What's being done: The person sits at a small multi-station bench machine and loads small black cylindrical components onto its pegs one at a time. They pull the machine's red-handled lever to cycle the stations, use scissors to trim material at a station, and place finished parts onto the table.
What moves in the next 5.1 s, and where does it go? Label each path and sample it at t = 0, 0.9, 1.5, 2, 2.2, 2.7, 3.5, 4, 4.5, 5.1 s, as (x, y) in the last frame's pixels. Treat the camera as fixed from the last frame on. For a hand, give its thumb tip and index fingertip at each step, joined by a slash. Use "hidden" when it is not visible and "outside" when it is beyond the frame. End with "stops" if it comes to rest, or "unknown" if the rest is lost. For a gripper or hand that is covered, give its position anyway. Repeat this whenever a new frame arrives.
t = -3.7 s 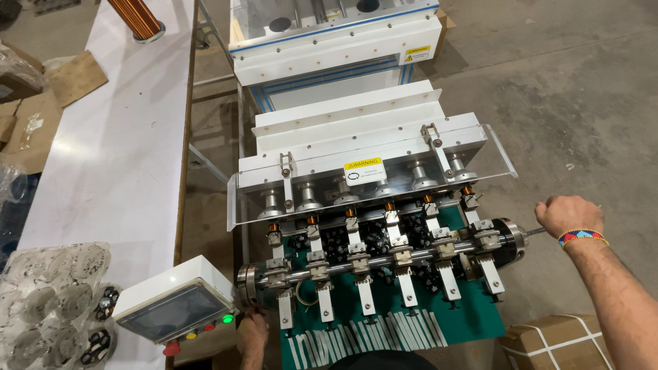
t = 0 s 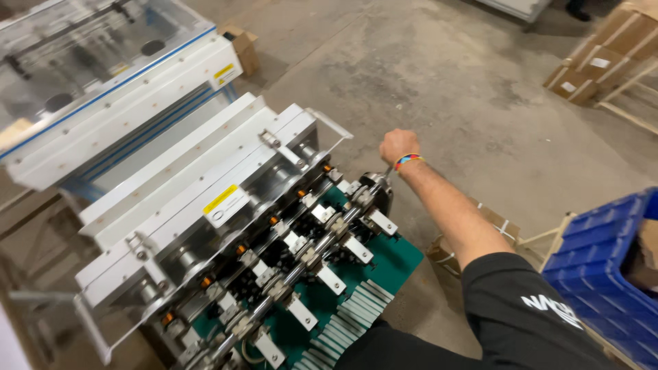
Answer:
left hand: (202, 350)/(215, 355) outside outside outside outside outside outside outside outside outside
right hand: (381, 142)/(389, 145) (379, 144)/(389, 143) (385, 141)/(391, 142) (385, 140)/(392, 142) (384, 143)/(392, 144) (384, 147)/(393, 150) (370, 163)/(391, 158) (374, 175)/(396, 164) (373, 172)/(387, 164) (376, 170)/(388, 163)

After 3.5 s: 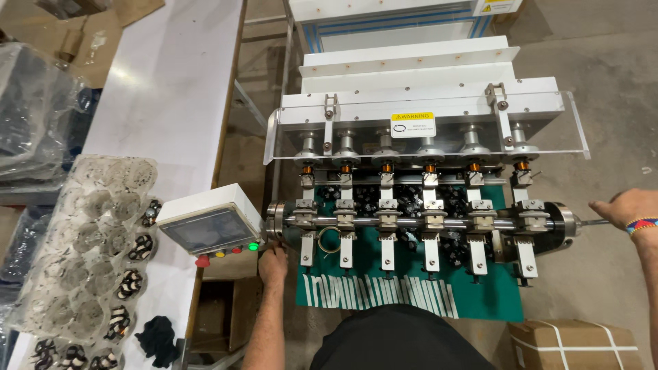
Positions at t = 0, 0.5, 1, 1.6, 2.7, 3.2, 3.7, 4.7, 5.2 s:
long lever with red ball knob: (598, 222) (597, 222) (602, 221) (602, 223) (597, 226) (593, 230) (589, 235) (618, 223) (618, 223)
short lever with red ball knob: (273, 247) (272, 246) (272, 247) (272, 248) (274, 250) (274, 250) (279, 251) (274, 263) (273, 262)
rotating shaft with six clamp arms: (409, 222) (409, 222) (409, 222) (409, 222) (409, 222) (409, 222) (408, 225) (396, 223) (396, 223)
left hand: (278, 235)/(285, 253) (277, 231)/(284, 248) (279, 233)/(285, 251) (279, 237)/(284, 249) (280, 241)/(279, 247) (279, 242)/(278, 245) (281, 235)/(291, 250) (252, 255)/(283, 247) (356, 325)/(351, 353)
right hand: (574, 199)/(605, 213) (564, 213)/(604, 224) (567, 209)/(591, 216) (574, 211)/(594, 216) (566, 199)/(601, 221) unknown

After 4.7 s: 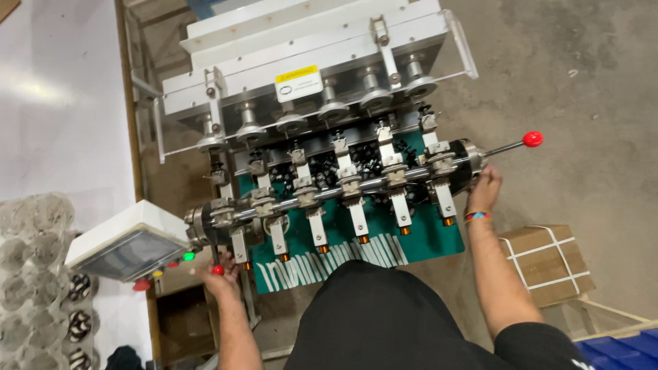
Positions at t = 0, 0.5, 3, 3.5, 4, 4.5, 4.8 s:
black-handled scissors: hidden hidden (335, 278) (332, 280) (335, 285) (371, 271) (474, 214)
left hand: (185, 262)/(220, 244) (316, 295)/(317, 321) unknown
right hand: (486, 160)/(484, 159) (400, 192)/(399, 183) (332, 286)/(337, 271) (332, 288)/(334, 274) (335, 291)/(338, 277) (379, 280)/(379, 265) (479, 224)/(474, 201)

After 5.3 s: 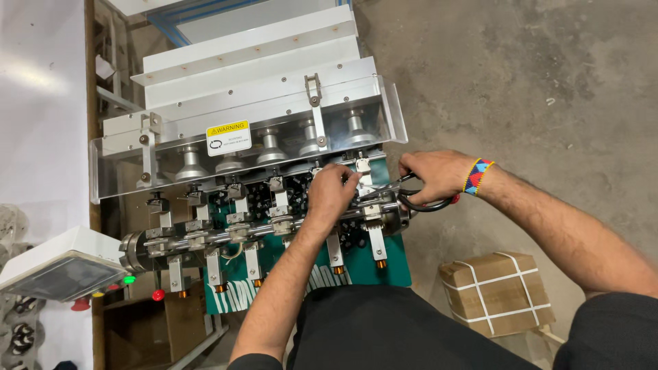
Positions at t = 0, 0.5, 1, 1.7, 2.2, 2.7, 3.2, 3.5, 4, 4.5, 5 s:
black-handled scissors: (399, 189) (401, 199) (434, 211) (345, 213) (379, 225) (309, 205) (308, 255) (328, 261) (260, 215) (275, 240) (238, 236)
left hand: (359, 175)/(351, 178) (361, 168)/(357, 168) (383, 179)/(379, 177) (308, 176)/(305, 177) (340, 184)/(337, 183) (262, 192)/(258, 195) (273, 193)/(271, 194) (292, 191)/(289, 191) (226, 198)/(222, 203) (231, 197)/(231, 199) (207, 203)/(203, 209)
right hand: (406, 207)/(408, 172) (420, 208)/(410, 185) (442, 225)/(437, 202) (362, 223)/(354, 198) (393, 241)/(383, 213) (324, 229)/(324, 195) (323, 269)/(314, 242) (343, 275)/(334, 248) (272, 234)/(270, 201) (288, 253)/(282, 229) (250, 256)/(248, 223)

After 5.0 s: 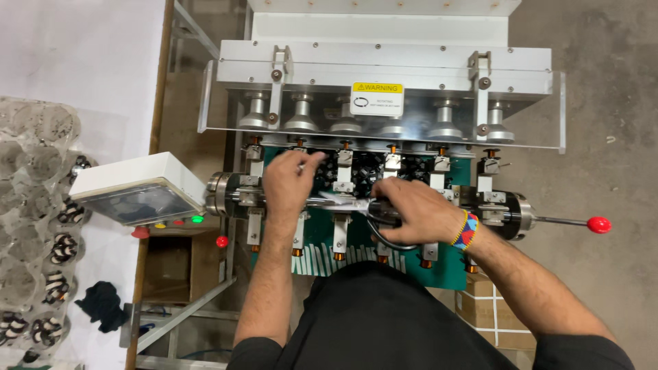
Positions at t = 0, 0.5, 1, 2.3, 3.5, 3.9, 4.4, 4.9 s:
black-handled scissors: (366, 208) (323, 200) (342, 237) (342, 251) (286, 182) (310, 231) (405, 270) (405, 246)
left hand: (326, 162)/(315, 167) (287, 159)/(283, 161) (286, 156)/(276, 167) (291, 157)/(289, 158) (250, 167)/(242, 168) (245, 157)/(244, 158) (267, 160)/(265, 162) (326, 190)/(320, 183)
right hand: (378, 232)/(378, 196) (325, 215)/(328, 192) (339, 251)/(339, 223) (347, 267)/(346, 240) (272, 203)/(279, 171) (301, 245)/(299, 221) (393, 277)/(400, 265) (424, 216)/(429, 206)

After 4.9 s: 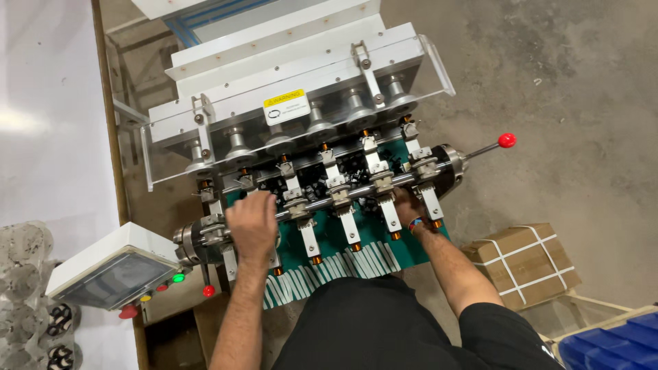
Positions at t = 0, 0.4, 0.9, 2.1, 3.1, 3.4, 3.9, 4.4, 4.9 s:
black-handled scissors: (385, 235) (380, 219) (373, 200) stops
black bobbin wound with copper wire: (437, 223) (437, 223) (437, 223) (352, 308) (348, 282) (347, 277) (350, 288) (350, 295) (318, 292)
white tape strip: hidden hidden (392, 256) (392, 256) (392, 256) (392, 256) (386, 256) (367, 300) (335, 290)
left hand: (276, 198)/(269, 194) (437, 226)/(449, 208) (422, 242)/(417, 241) (348, 320)/(351, 296) (348, 289)/(346, 271) (348, 284)/(341, 268) (352, 294)/(340, 278) (356, 297)/(353, 275) (317, 296)/(319, 281)
right hand: (384, 196)/(385, 186) (405, 259)/(401, 245) (459, 258)/(456, 251) (360, 286)/(366, 312) (343, 310)/(345, 322) (383, 263)/(383, 250) (386, 257)/(384, 257) (358, 285)/(355, 271) (343, 302)/(344, 302)

